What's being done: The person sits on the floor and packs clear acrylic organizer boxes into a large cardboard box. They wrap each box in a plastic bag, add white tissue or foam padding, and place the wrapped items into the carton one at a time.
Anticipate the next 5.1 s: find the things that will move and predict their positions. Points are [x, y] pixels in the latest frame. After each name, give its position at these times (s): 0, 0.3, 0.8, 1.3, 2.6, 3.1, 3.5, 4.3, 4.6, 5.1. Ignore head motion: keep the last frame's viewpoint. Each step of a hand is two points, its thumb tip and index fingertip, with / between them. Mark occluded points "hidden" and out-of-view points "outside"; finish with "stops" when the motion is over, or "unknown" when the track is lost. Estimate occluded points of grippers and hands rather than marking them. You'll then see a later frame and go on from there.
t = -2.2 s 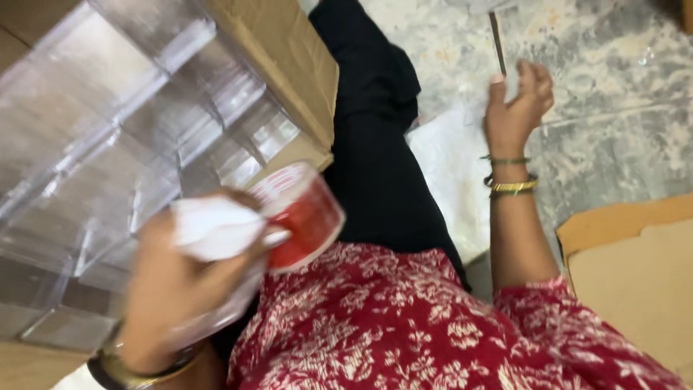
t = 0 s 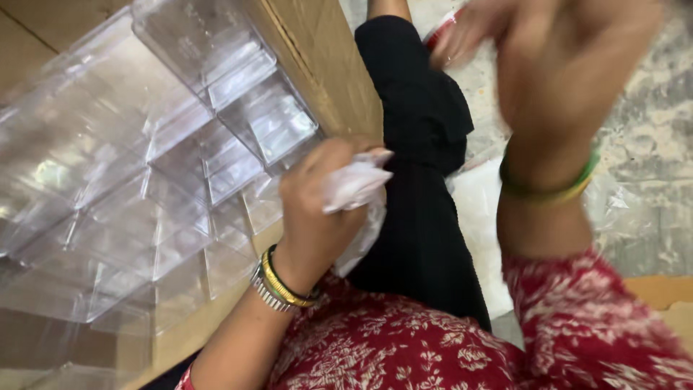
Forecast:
bunch of thin plastic bags: [355, 195] [338, 224] [313, 299] outside [163, 277] [258, 304] [285, 256] [260, 289] [268, 295] [263, 319]
clear acrylic box: hidden hidden hidden hidden [198, 241] [295, 253] [344, 295] [471, 141] [516, 86] [516, 86]
left hand: [375, 165]/[373, 147] [362, 193]/[346, 182] [324, 309]/[304, 295] outside/[253, 361] [110, 245]/[92, 224] [234, 268]/[231, 254] [309, 243]/[301, 245] [261, 267]/[255, 251] [258, 282]/[267, 260] [247, 313]/[223, 290]
right hand: outside [368, 231]/[372, 198] [364, 261]/[358, 249] [313, 368]/[300, 361] [181, 196]/[131, 191] [311, 225]/[276, 209] [354, 276]/[321, 275] [523, 95]/[549, 93] [302, 289]/[290, 260] [277, 280]/[272, 267]

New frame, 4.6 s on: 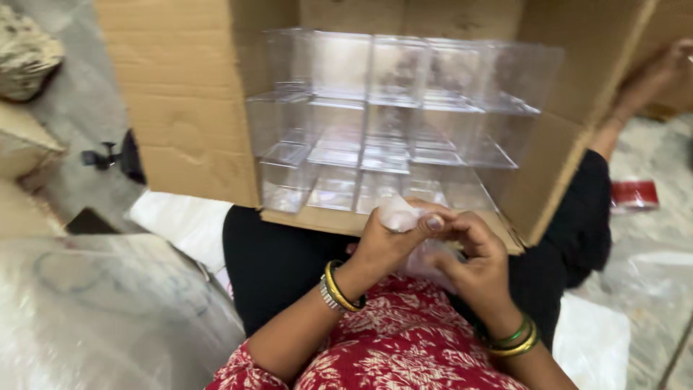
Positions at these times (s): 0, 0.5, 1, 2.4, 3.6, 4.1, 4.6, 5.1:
bunch of thin plastic bags: [417, 238] [395, 252] [378, 264] [370, 229] [384, 249] [371, 257] [366, 260] [341, 251]
clear acrylic box: hidden hidden hidden [393, 228] [586, 286] [620, 262] [627, 288] [627, 288]
left hand: [437, 219]/[444, 214] [403, 235]/[395, 211] [380, 232]/[375, 225] [362, 204]/[353, 199] [396, 220]/[403, 205] [384, 242]/[383, 230] [374, 236]/[373, 224] [331, 213]/[321, 213]
right hand: [436, 256]/[445, 231] [423, 236]/[425, 227] [418, 255]/[413, 249] [438, 217]/[433, 188] [623, 298]/[610, 291] [650, 256]/[655, 261] [631, 249]/[626, 249] [388, 248]/[387, 236]

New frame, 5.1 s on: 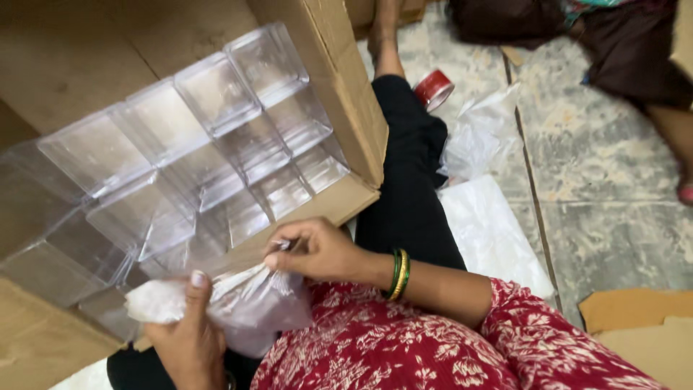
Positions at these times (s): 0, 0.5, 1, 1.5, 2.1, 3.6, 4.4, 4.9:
bunch of thin plastic bags: [233, 303] [234, 309] [206, 298] [206, 302] [143, 275] [252, 258] [296, 251] [295, 250]
clear acrylic box: hidden hidden hidden hidden [207, 255] [351, 309] [529, 184] [525, 173]
left hand: [200, 279]/[194, 285] [202, 288]/[203, 282] [182, 278]/[181, 267] [169, 281]/[185, 279] [119, 248]/[112, 267] [279, 244]/[276, 250] [277, 218]/[289, 211] [285, 220]/[284, 218]
right hand: [268, 268]/[263, 258] [257, 260]/[256, 260] [228, 280]/[223, 268] [215, 273]/[206, 270] [188, 181]/[164, 155] [334, 233]/[312, 241] [567, 162]/[568, 162] unknown

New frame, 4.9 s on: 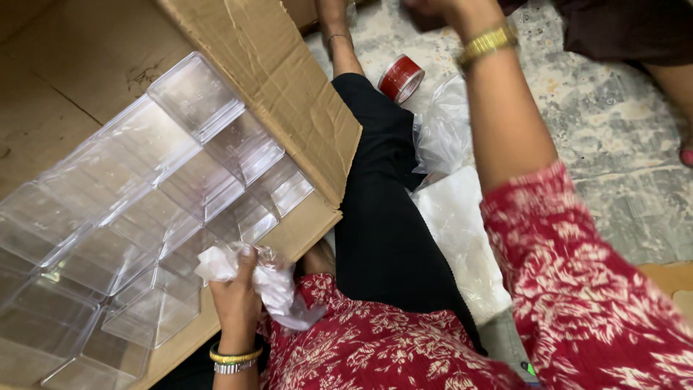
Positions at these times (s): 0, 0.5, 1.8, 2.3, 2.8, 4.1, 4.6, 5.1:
bunch of thin plastic bags: [263, 280] [246, 291] [204, 361] [159, 360] [201, 348] [235, 328] [156, 371] [158, 365]
clear acrylic box: hidden hidden hidden [168, 319] [233, 319] [513, 120] [515, 127] [515, 127]
clear acrylic box: hidden hidden hidden hidden hidden [85, 366] [103, 346] [119, 340]
left hand: [248, 251]/[249, 248] [230, 259]/[231, 251] [154, 350]/[167, 345] [115, 366]/[120, 370] [168, 331]/[170, 316] [214, 309]/[205, 285] [143, 335]/[79, 364] [152, 328]/[94, 356]

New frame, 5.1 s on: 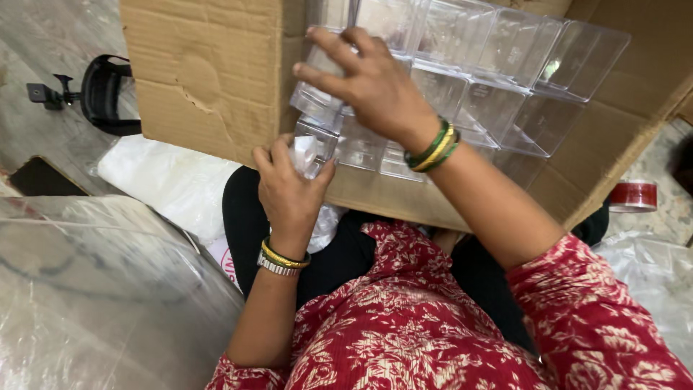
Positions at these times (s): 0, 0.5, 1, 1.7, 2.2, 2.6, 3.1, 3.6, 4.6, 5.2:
bunch of thin plastic bags: [312, 190] [336, 173] [388, 207] [410, 218] [408, 230] [409, 228] [429, 237] [410, 224] [394, 184] [406, 237]
clear acrylic box: [314, 146] [383, 166] [404, 160] stops
clear acrylic box: [323, 81] [461, 165] [467, 175] [467, 175] [467, 175] [467, 175] [467, 175] [438, 181] [414, 248] [541, 268]
left hand: [333, 162]/[291, 138] [367, 172]/[345, 156] [397, 176]/[410, 155] [424, 206]/[422, 175] [420, 213]/[409, 187] [409, 192]/[402, 169] [409, 190]/[415, 189] [419, 163]/[409, 158] [419, 192]/[413, 198] [433, 203]/[423, 193]
right hand: [346, 81]/[301, 68] [451, 179]/[488, 137] [444, 207]/[453, 190] [437, 227]/[451, 197] [441, 228]/[452, 196] [461, 217]/[448, 223] [528, 220]/[532, 216] [477, 188]/[473, 153] [475, 226]/[460, 216] [573, 293]/[549, 257]

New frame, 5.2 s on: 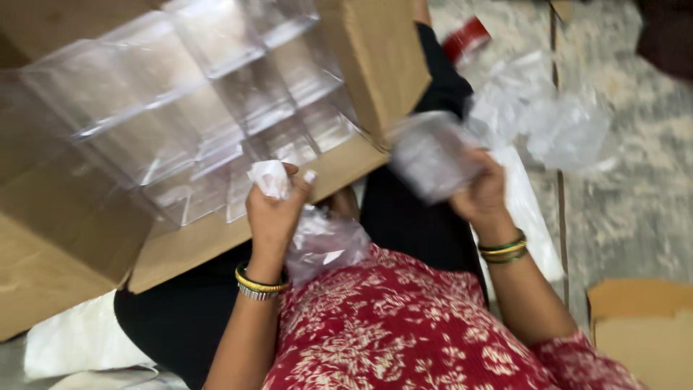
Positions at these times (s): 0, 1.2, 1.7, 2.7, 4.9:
bunch of thin plastic bags: [309, 222] [256, 245] [242, 250] [223, 228] hidden
clear acrylic box: [226, 175] [226, 175] [226, 175] [244, 177] hidden
clear acrylic box: [433, 157] [542, 94] [542, 94] [542, 94] hidden
left hand: [306, 179]/[295, 176] [261, 207]/[251, 209] [239, 219]/[235, 218] [195, 183]/[194, 175] unknown
right hand: [469, 158]/[440, 141] [305, 202]/[302, 190] [292, 192]/[281, 173] [264, 142]/[254, 129] unknown

